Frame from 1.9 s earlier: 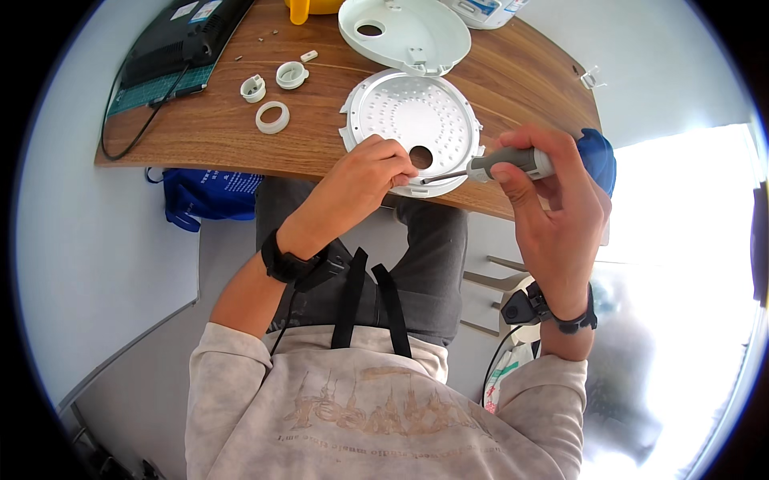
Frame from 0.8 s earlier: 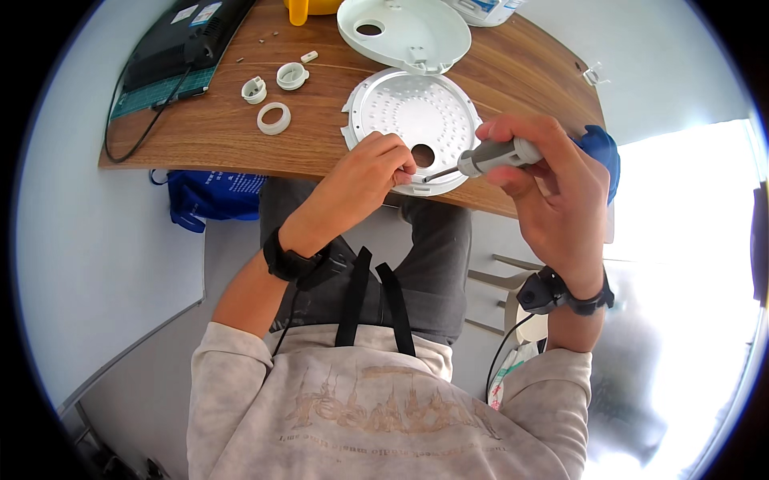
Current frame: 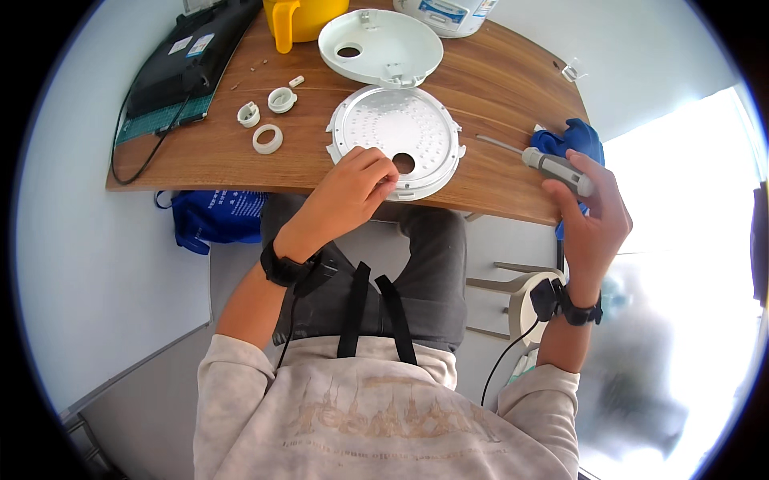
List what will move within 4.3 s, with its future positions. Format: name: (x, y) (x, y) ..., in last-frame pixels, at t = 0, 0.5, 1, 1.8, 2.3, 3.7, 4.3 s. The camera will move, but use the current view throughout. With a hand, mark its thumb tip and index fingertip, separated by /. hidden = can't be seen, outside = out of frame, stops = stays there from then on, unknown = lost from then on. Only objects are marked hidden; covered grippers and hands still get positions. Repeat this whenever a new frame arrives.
gray-handled screwdriver: (537, 160) (527, 156) (518, 156) stops
white slotted cylindrical valve body: (249, 114) (249, 114) (249, 114) (249, 114) (248, 111) (286, 95) (392, 193)
white round valve cap: (281, 100) (281, 100) (281, 100) (281, 100) (281, 100) (297, 102) (415, 197)
left hand: (391, 188)/(391, 181) (394, 192)/(401, 176) (421, 188)/(417, 168) (315, 139)/(313, 120) (261, 114)/(259, 91) (291, 110)/(293, 86) (398, 213)/(399, 176)
right hand: (546, 178)/(570, 161) (529, 171)/(547, 177) (519, 173)/(532, 168) (514, 178)/(528, 168) (506, 182)/(516, 172) (499, 187)/(504, 178) (402, 233)/(423, 182)

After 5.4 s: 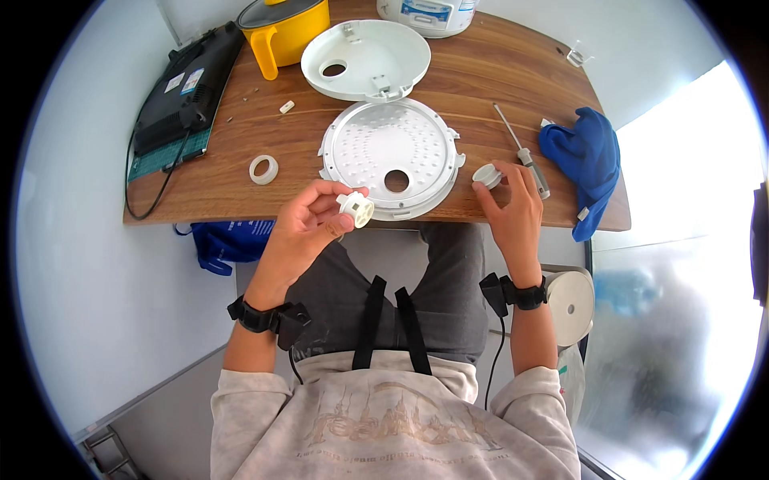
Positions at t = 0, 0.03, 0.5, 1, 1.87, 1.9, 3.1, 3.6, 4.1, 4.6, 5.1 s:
round dimpled metal inner lid: (390, 157) (390, 157) (390, 157) (390, 157) (390, 157) (390, 157) (387, 179) (380, 199) (378, 199) stops
white slotted cylindrical valve body: (356, 208) (356, 207) (341, 212) (351, 218) (410, 182) (410, 181) (433, 206) (424, 225) (421, 235) (420, 237) (446, 211)
left hand: (354, 218)/(348, 196) (354, 218)/(349, 195) (326, 206)/(342, 192) (343, 221)/(342, 203) (343, 224)/(351, 225) (342, 225)/(350, 224) (361, 218)/(390, 216) (375, 247)/(387, 224) (381, 257)/(380, 216) (386, 260)/(388, 216) (365, 231)/(366, 198)
right hand: (481, 186)/(497, 166) (481, 186)/(497, 166) (483, 185)/(497, 167) (485, 189)/(502, 163) (413, 198)/(413, 167) (412, 195)/(411, 165) (433, 223)/(439, 190) (433, 241)/(423, 207) (428, 251)/(419, 222) (427, 253)/(417, 222) (446, 225)/(450, 195)

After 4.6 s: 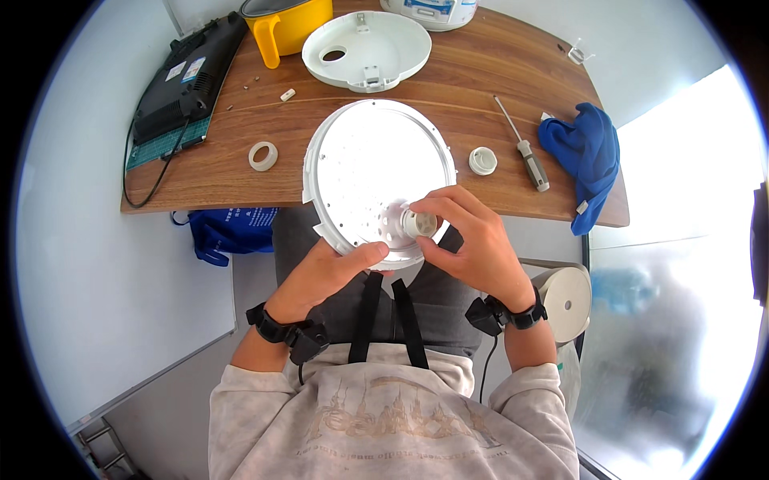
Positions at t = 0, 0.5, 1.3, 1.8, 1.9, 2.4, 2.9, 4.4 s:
round dimpled metal inner lid: (379, 182) (376, 180) (385, 160) stops
white slotted cylindrical valve body: (419, 223) (445, 198) (451, 206) (398, 265) (397, 266) (388, 266) (389, 253) (378, 255)
white round valve cap: (482, 161) (482, 161) (482, 161) (482, 161) (482, 161) (482, 161) (427, 237) (403, 254)
left hand: (385, 247)/(387, 204) (364, 217)/(365, 186) (359, 219)/(359, 221) (392, 283)/(394, 252) (390, 285)/(393, 255) (379, 286)/(379, 251) (385, 274)/(381, 231) (387, 278)/(383, 234)
right hand: (425, 241)/(416, 209) (445, 214)/(450, 183) (452, 214)/(458, 189) (399, 285)/(410, 261) (400, 285)/(409, 261) (476, 172)/(493, 146) (422, 262)/(428, 219) (402, 280)/(402, 234)

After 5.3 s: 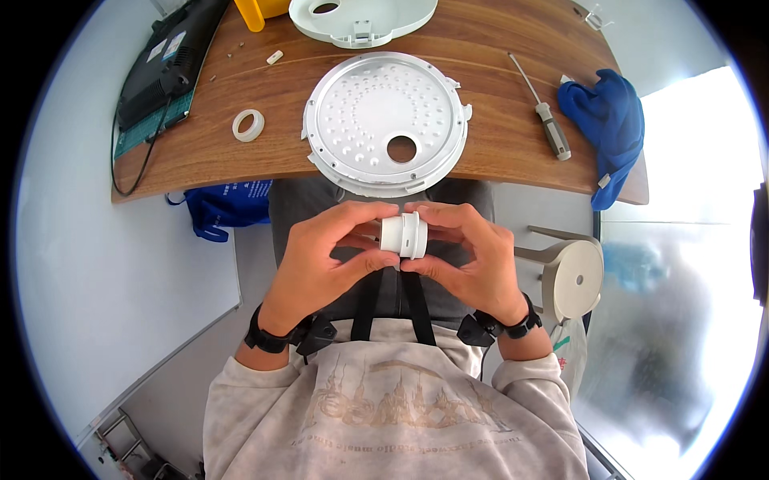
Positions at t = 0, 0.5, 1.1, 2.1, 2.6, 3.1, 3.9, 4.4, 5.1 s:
white slotted cylindrical valve body: (392, 234) (397, 238) (402, 248) (416, 239) (416, 237) (414, 241) (413, 247) (407, 250) (417, 246)
white round valve cap: (413, 235) (419, 234) (394, 222) (390, 236) (387, 234) (385, 238) (384, 243) (380, 249) (391, 244)
left hand: (396, 261)/(389, 211) (397, 264)/(398, 216) (390, 274)/(392, 214) (395, 272)/(393, 207) (385, 251)/(396, 207) (379, 244)/(395, 212) (373, 226)/(397, 228) (365, 208)/(389, 253) (387, 243)/(400, 212)
right hand: (406, 265)/(418, 216) (407, 264)/(415, 210) (408, 248)/(402, 204) (416, 258)/(417, 214) (419, 256)/(418, 219) (421, 262)/(412, 224) (420, 264)/(411, 229) (416, 268)/(403, 235) (414, 262)/(414, 226)

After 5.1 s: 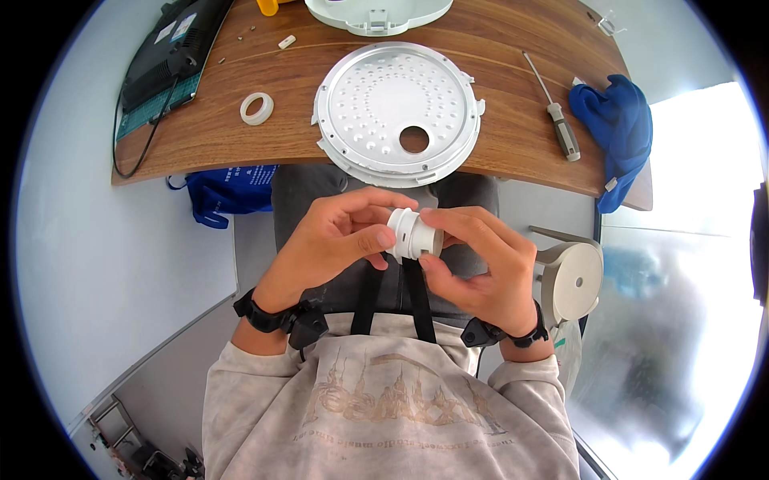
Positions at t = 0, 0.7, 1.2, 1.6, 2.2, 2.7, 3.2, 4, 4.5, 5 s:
white slotted cylindrical valve body: (428, 238) (426, 236) (429, 242) (430, 244) (430, 246) (425, 243) (425, 244) (426, 248) (423, 248) (422, 253)
left hand: (397, 233)/(410, 203) (400, 264)/(400, 197) (401, 274)/(404, 204) (400, 275)/(404, 208) (396, 279)/(401, 213) (396, 271)/(398, 207) (395, 275)/(394, 208) (395, 282)/(395, 211) (397, 283)/(395, 210) (395, 283)/(398, 217)
right hand: (423, 254)/(426, 217) (426, 258)/(431, 218) (420, 259)/(432, 223) (418, 260)/(438, 224) (414, 265)/(441, 231) (409, 268)/(430, 225) (415, 265)/(429, 221) (417, 269)/(431, 224) (420, 266)/(424, 222) (417, 271)/(422, 228)

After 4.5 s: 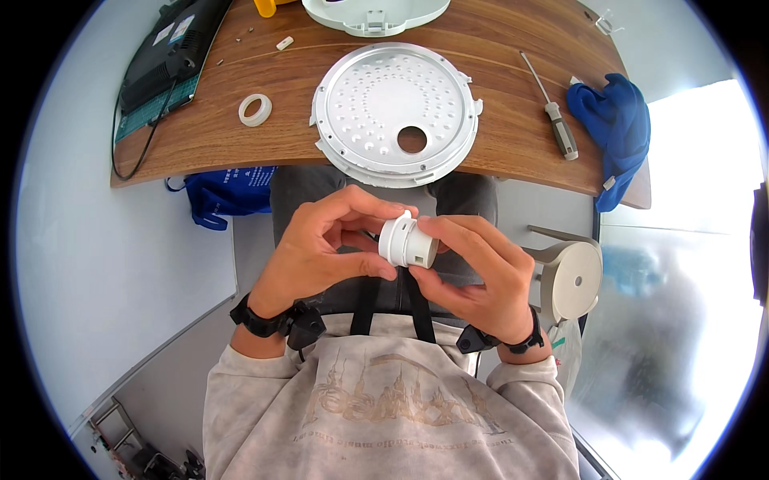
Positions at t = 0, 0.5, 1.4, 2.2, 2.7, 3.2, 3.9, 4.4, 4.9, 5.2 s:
white slotted cylindrical valve body: (422, 248) (421, 253) (428, 253) (423, 254) (421, 255) (417, 254) (421, 243) (428, 235) (431, 236) (426, 240)
left hand: (396, 283)/(393, 211) (394, 283)/(397, 217) (389, 249)/(405, 220) (384, 241)/(404, 225) (389, 231)/(406, 227) (391, 222)/(407, 228) (390, 232)/(408, 215) (398, 236)/(413, 207) (402, 244)/(412, 212) (403, 261)/(403, 210)
right hand: (419, 266)/(423, 222) (416, 271)/(421, 228) (428, 271)/(430, 230) (421, 270)/(421, 233) (424, 273)/(423, 235) (424, 268)/(414, 237) (416, 263)/(422, 223) (411, 258)/(433, 225) (418, 259)/(432, 212) (418, 260)/(427, 220)

